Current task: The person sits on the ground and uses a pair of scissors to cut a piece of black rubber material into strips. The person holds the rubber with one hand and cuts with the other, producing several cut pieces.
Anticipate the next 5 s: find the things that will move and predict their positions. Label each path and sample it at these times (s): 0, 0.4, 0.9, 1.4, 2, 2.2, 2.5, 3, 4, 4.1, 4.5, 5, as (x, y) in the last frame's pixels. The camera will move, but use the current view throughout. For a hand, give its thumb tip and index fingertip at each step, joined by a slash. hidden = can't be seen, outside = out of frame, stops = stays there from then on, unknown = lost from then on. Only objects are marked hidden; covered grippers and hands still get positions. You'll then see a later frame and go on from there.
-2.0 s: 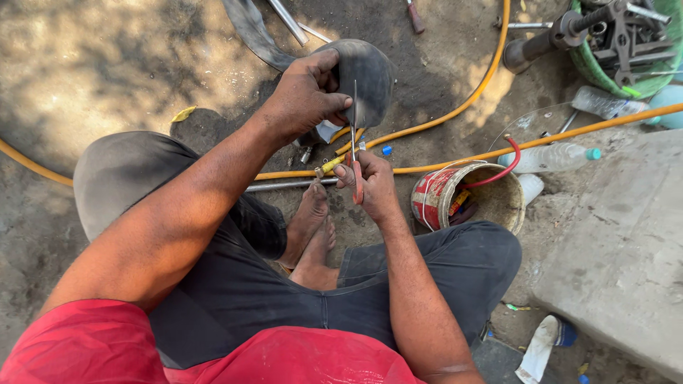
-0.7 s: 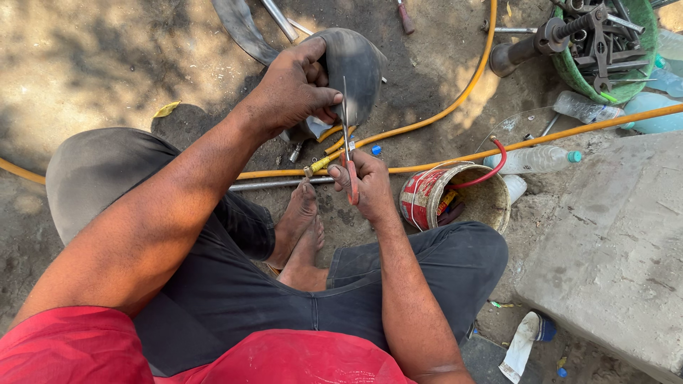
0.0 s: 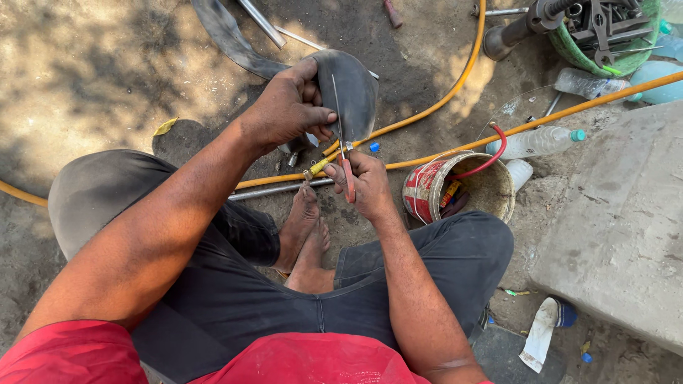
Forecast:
red-handled scissors: (344, 153) (348, 150) (328, 158) (322, 164) (321, 166) (328, 153) (329, 156) (331, 175) (336, 158) stops
black rubber inner tube: (348, 91) (356, 97) (318, 52) (331, 57) (318, 79) (337, 88) (334, 94) (324, 66) (348, 100) (351, 95) (354, 104) (350, 102)
left hand: (334, 113)/(337, 77) (341, 126)/(344, 88) (310, 79)/(310, 31) (310, 85)/(314, 29) (308, 102)/(306, 55) (319, 117)/(318, 72) (320, 112)/(323, 68) (290, 68)/(294, 20) (330, 118)/(334, 71) (329, 117)/(332, 68) (332, 126)/(336, 78) (332, 116)/(333, 74)
right hand: (325, 167)/(335, 173) (328, 161)/(336, 172) (310, 174)/(320, 179) (302, 189)/(308, 160) (309, 179)/(310, 171) (313, 169)/(314, 165) (316, 168)/(314, 160) (325, 187)/(313, 179) (317, 169)/(324, 155) (316, 169)/(323, 156) (319, 164)/(325, 157) (314, 169)/(324, 156)

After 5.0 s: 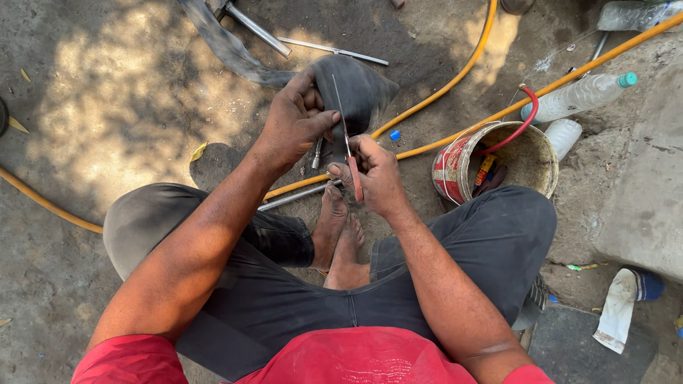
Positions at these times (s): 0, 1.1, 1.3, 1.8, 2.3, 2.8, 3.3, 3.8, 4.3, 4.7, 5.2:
red-handled scissors: (349, 153) (349, 152) (351, 147) (349, 154) (344, 156) (354, 154) (388, 145) (387, 146) (369, 137) (365, 147) (368, 152)
black rubber inner tube: (352, 93) (359, 93) (356, 91) (356, 84) (354, 94) (354, 84) (382, 90) (377, 69) (363, 69) (361, 70) (358, 56)
left hand: (335, 112)/(330, 69) (341, 119)/(335, 67) (343, 120)/(335, 75) (338, 114)/(335, 62) (331, 101)/(325, 73) (343, 109)/(335, 51) (399, 76)/(392, 56) (389, 100)/(372, 38) (359, 104)/(343, 44) (353, 79)/(345, 53) (360, 92)/(362, 72)
right hand: (326, 168)/(337, 153) (331, 164)/(339, 156) (332, 163)/(339, 152) (332, 170)/(339, 161) (325, 168)/(333, 160) (336, 165)/(342, 159) (369, 137)/(374, 141) (372, 161)/(379, 152) (352, 150)/(357, 146) (351, 165)/(351, 155) (355, 166)/(357, 157)

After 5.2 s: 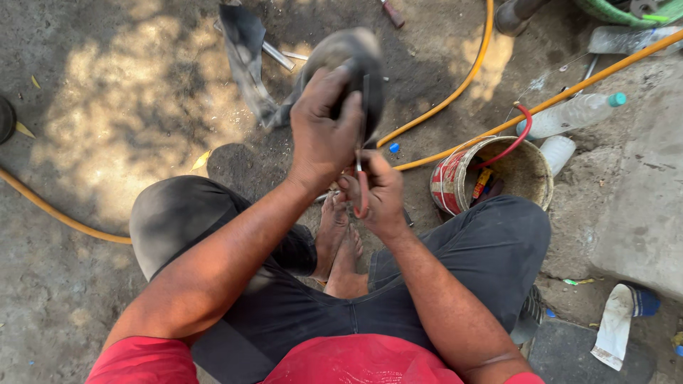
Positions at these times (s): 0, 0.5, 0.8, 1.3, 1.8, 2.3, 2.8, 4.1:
red-handled scissors: (360, 165) (349, 171) (347, 175) (357, 167) (356, 164) (337, 179) (350, 182) (350, 173)
black rubber inner tube: (352, 75) (349, 104) (357, 112) (363, 102) (361, 109) (346, 114) (388, 84) (351, 94)
left hand: (353, 109)/(355, 90) (341, 119)/(341, 87) (343, 120)/(346, 91) (348, 136)/(323, 75) (348, 141)/(332, 83) (313, 65)/(322, 73) (362, 52)/(372, 75) (341, 121)/(340, 83)
right hand: (347, 178)/(349, 170) (334, 183)/(335, 180) (330, 186)/(333, 178) (344, 177)/(342, 170) (337, 174)/(340, 163) (315, 197)/(333, 173) (329, 203)/(340, 177) (330, 188)/(337, 175)

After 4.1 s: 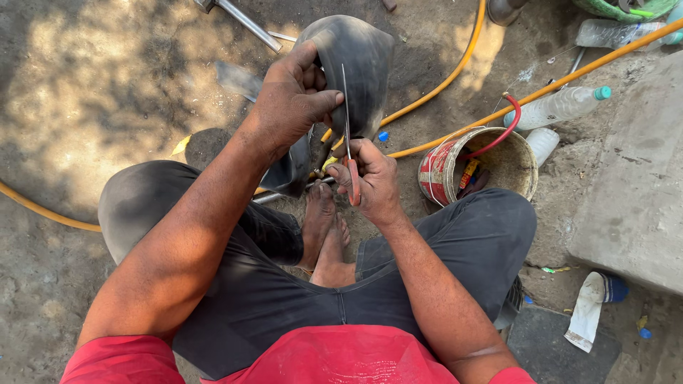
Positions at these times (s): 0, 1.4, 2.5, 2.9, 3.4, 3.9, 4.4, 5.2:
black rubber inner tube: (352, 66) (358, 79) (365, 86) (357, 88) (361, 92) (361, 85) (356, 97) (360, 97)
left hand: (341, 96)/(341, 54) (345, 109)/(345, 60) (347, 118)/(345, 69) (340, 105)/(336, 63) (345, 121)/(343, 81) (341, 105)/(338, 60) (341, 103)/(340, 77) (345, 109)/(344, 81)

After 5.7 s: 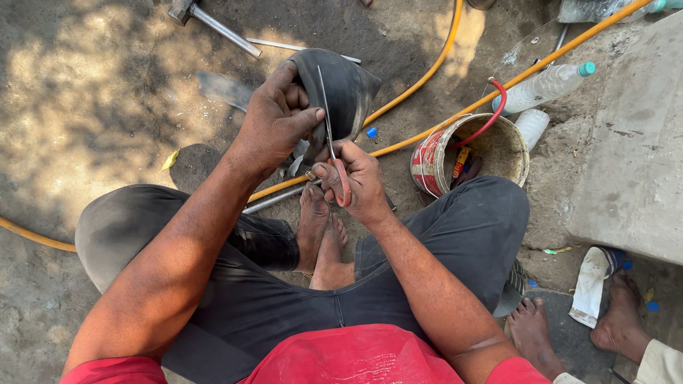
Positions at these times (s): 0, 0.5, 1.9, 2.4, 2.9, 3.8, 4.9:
black rubber inner tube: (336, 91) (337, 100) (334, 90) (318, 84) (327, 89) (327, 97) (328, 96)
left hand: (320, 113)/(316, 66) (312, 97)/(310, 73) (320, 118)/(306, 65) (300, 92)/(292, 59) (318, 120)/(306, 67) (322, 125)/(306, 71) (315, 126)/(313, 81)
right hand: (316, 166)/(320, 160) (309, 170)/(317, 165) (314, 172)/(320, 160) (306, 176)/(311, 167) (314, 171)/(318, 160) stops

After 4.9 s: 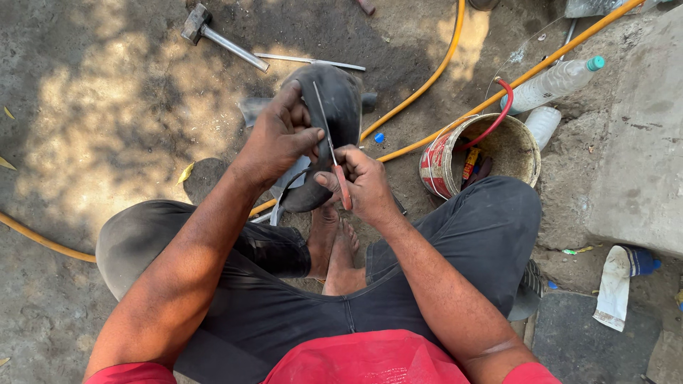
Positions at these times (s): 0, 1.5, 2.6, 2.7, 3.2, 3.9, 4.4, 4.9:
red-handled scissors: (335, 162) (320, 167) (324, 166) (325, 167) (324, 166) (335, 161) (331, 162) (329, 164)
black rubber inner tube: (331, 105) (315, 105) (318, 100) (322, 103) (319, 108) (337, 106) (329, 97) (334, 98)
left hand: (319, 134)/(316, 91) (300, 108)/(298, 81) (312, 119)/(309, 84) (310, 117)/(310, 81) (305, 110)/(300, 82) (318, 126)/(320, 98) (316, 123)/(307, 77) (312, 110)/(308, 79)
right hand: (317, 178)/(324, 167) (300, 188)/(313, 174) (308, 182)/(316, 174) (308, 184)/(316, 176) (306, 185)/(316, 174) (314, 176)/(322, 166) stops

